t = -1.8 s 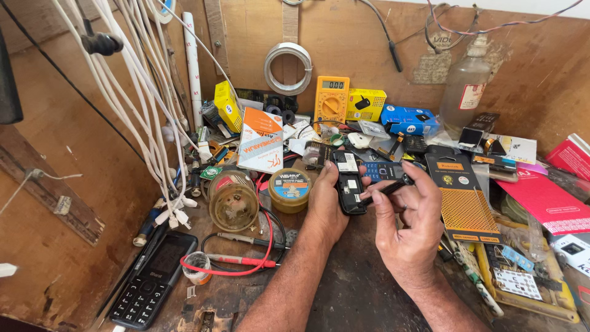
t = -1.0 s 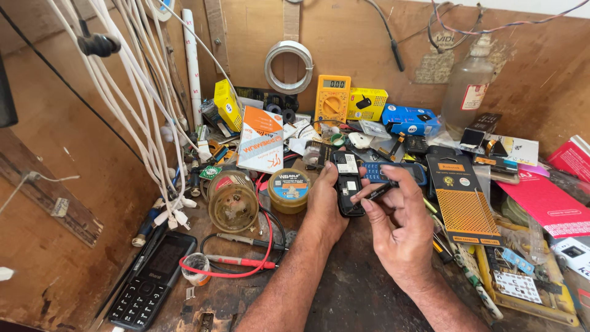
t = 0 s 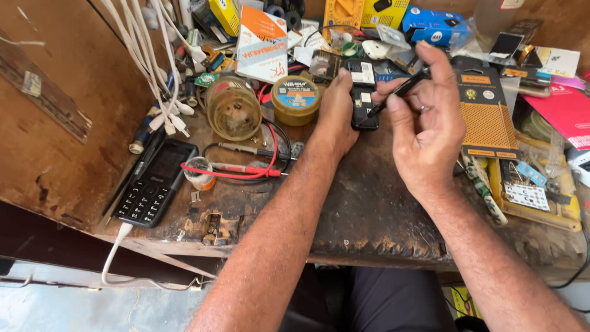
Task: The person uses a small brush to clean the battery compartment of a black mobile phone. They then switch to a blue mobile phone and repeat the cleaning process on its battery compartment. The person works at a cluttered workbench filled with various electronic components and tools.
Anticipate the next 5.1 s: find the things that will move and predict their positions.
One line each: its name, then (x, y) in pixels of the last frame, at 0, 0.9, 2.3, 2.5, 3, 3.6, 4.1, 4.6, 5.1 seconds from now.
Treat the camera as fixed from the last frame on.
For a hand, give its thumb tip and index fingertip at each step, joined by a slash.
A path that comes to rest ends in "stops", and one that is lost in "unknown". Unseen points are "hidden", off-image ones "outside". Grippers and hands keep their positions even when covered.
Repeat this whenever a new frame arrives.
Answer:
small black screwdriver: (401, 90) (392, 84) (408, 82) (435, 86) (434, 99) (430, 99) (419, 99) stops
left hand: (343, 68)/(364, 69) (343, 74)/(362, 71) (359, 70)/(378, 78) (356, 71)/(377, 77) (357, 71)/(378, 76) (358, 71)/(379, 77) (357, 75)/(375, 78) (355, 74)/(373, 79) (355, 73)/(369, 78)
right hand: (393, 101)/(425, 58) (369, 85)/(401, 37) (394, 91)/(438, 37) (427, 88)/(483, 39) (424, 103)/(472, 58) (417, 105)/(461, 63) (402, 105)/(434, 62) (406, 105)/(443, 61) (408, 105)/(441, 57)

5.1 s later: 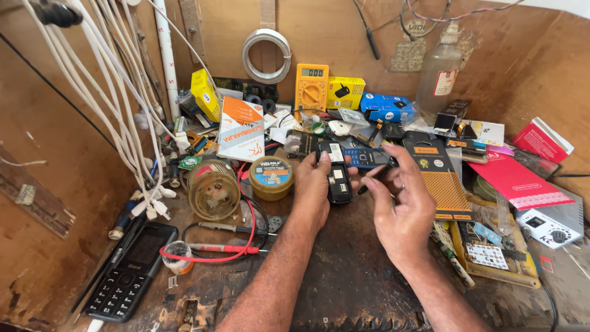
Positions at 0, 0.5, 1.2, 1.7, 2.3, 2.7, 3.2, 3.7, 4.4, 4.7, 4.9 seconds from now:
black mobile phone with open back: (336, 172) (337, 171) (337, 173) (337, 172) (336, 173) (332, 170) (329, 162) stops
small black screwdriver: (377, 178) (377, 175) (380, 171) (379, 168) (386, 171) (397, 165) (371, 186) (369, 185) (361, 192) stops
left hand: (324, 150)/(337, 153) (325, 150)/(340, 150) (326, 152)/(338, 153) (327, 151)/(337, 152) (326, 153)/(336, 153) (321, 152)/(329, 149) (316, 145)/(327, 139) (324, 145)/(316, 126) (326, 145)/(312, 124) stops
right hand: (370, 180)/(390, 143) (377, 176)/(392, 140) (373, 170)/(389, 140) (382, 167)/(394, 134) (381, 166)/(402, 138) (394, 167)/(427, 131) (353, 185)/(358, 182) (357, 183)/(362, 181) (345, 196)/(355, 188) stops

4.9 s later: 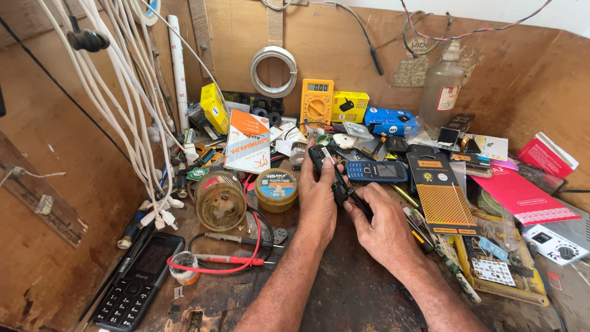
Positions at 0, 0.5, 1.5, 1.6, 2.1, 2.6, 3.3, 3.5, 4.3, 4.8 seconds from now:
black mobile phone with open back: (332, 173) (335, 173) (340, 181) (340, 183) (342, 184) stops
small black screwdriver: (361, 206) (363, 202) (380, 185) (389, 177) (372, 167) (361, 171) (354, 168) (359, 170) (361, 170) (364, 164)
left hand: (329, 158)/(315, 139) (336, 164)/(316, 136) (321, 164)/(330, 146) (321, 163)/(331, 146) (322, 164)/(335, 146) (325, 165)/(335, 146) (325, 166)/(335, 149) stops
right hand: (349, 207)/(356, 199) (353, 206)/(359, 202) (374, 192)/(377, 180) (381, 185)/(379, 171) (366, 172)/(393, 139) (353, 178)/(375, 150) (350, 176)/(364, 145) (351, 178)/(368, 144) (354, 176)/(374, 144) (349, 171)/(378, 139)

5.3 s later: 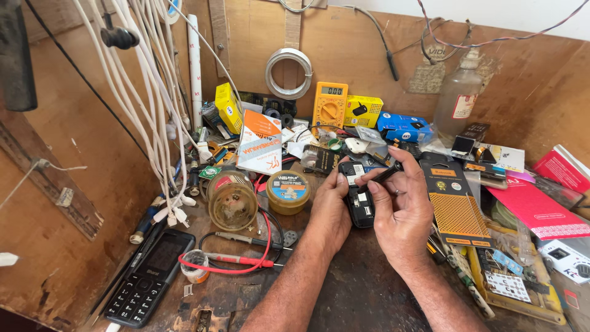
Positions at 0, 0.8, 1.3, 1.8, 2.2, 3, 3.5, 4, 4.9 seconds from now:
small black screwdriver: (383, 175) (376, 168) (373, 168) (375, 163) (376, 166) (380, 163) (378, 165) (387, 165) (410, 172)
left hand: (341, 172)/(351, 156) (341, 173)/(349, 157) (341, 173)/(348, 157) (343, 168)/(351, 152) (343, 167)/(350, 150) (341, 172)/(349, 158) (342, 175)/(350, 161) (343, 172)/(352, 158) (342, 171)/(360, 167)
right hand: (372, 181)/(391, 147) (364, 174)/(384, 140) (371, 173)/(382, 139) (368, 174)/(380, 144) (367, 177)/(379, 145) (367, 166)/(384, 137) (374, 169)/(388, 136) (376, 178)/(402, 139) (398, 178)/(430, 148)

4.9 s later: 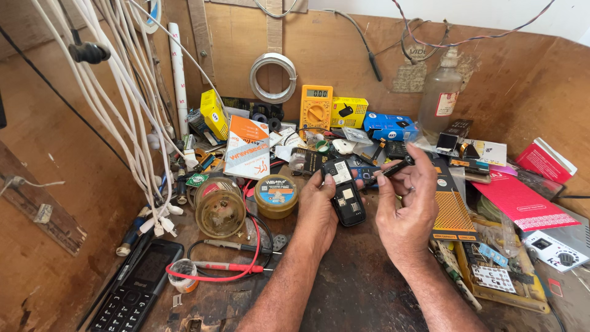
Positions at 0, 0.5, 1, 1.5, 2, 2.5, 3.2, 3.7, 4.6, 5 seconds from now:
black mobile phone with open back: (344, 192) (345, 195) (343, 195) (343, 196) (345, 196) (345, 196) (348, 198) (347, 198) (350, 202) (353, 203)
small black screwdriver: (392, 171) (372, 174) (374, 176) (376, 174) (378, 174) (385, 169) (386, 167) (386, 171) (409, 170) (407, 151)
left hand: (327, 172)/(344, 167) (330, 174)/(345, 170) (329, 175)/(342, 170) (329, 174)/(342, 170) (330, 175)/(343, 171) (331, 175)/(344, 171) (338, 176)/(336, 160) (340, 178)/(335, 161) (346, 187)/(344, 168) (351, 187)/(351, 167)
right hand: (381, 177)/(410, 146) (365, 179)/(380, 151) (360, 183)/(383, 154) (363, 187)/(384, 151) (365, 178)/(384, 148) (376, 165)/(389, 142) (375, 168)/(390, 141) (382, 173)/(392, 143) (401, 175)/(434, 140) (397, 156)/(431, 124)

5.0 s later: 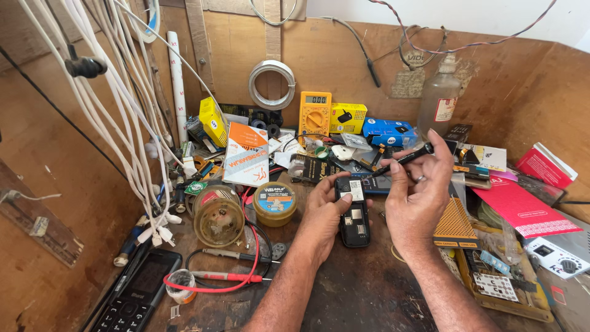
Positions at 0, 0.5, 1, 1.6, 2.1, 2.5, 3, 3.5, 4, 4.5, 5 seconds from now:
small black screwdriver: (406, 160) (396, 161) (384, 161) (382, 165) (390, 167) (383, 167) (383, 164) (381, 161) (377, 159) (384, 158) (385, 155)
left hand: (350, 196)/(350, 175) (351, 196)/(351, 176) (350, 199)/(351, 182) (352, 203)/(352, 184) stops
right hand: (395, 165)/(429, 132) (384, 164)/(414, 136) (372, 166)/(394, 135) (374, 171)/(391, 140) (382, 170)/(402, 136) (377, 169)/(394, 134) (379, 164)/(392, 131) (378, 167)/(392, 133) (363, 170)/(383, 130) (378, 155)/(388, 125) (378, 161)/(398, 127)

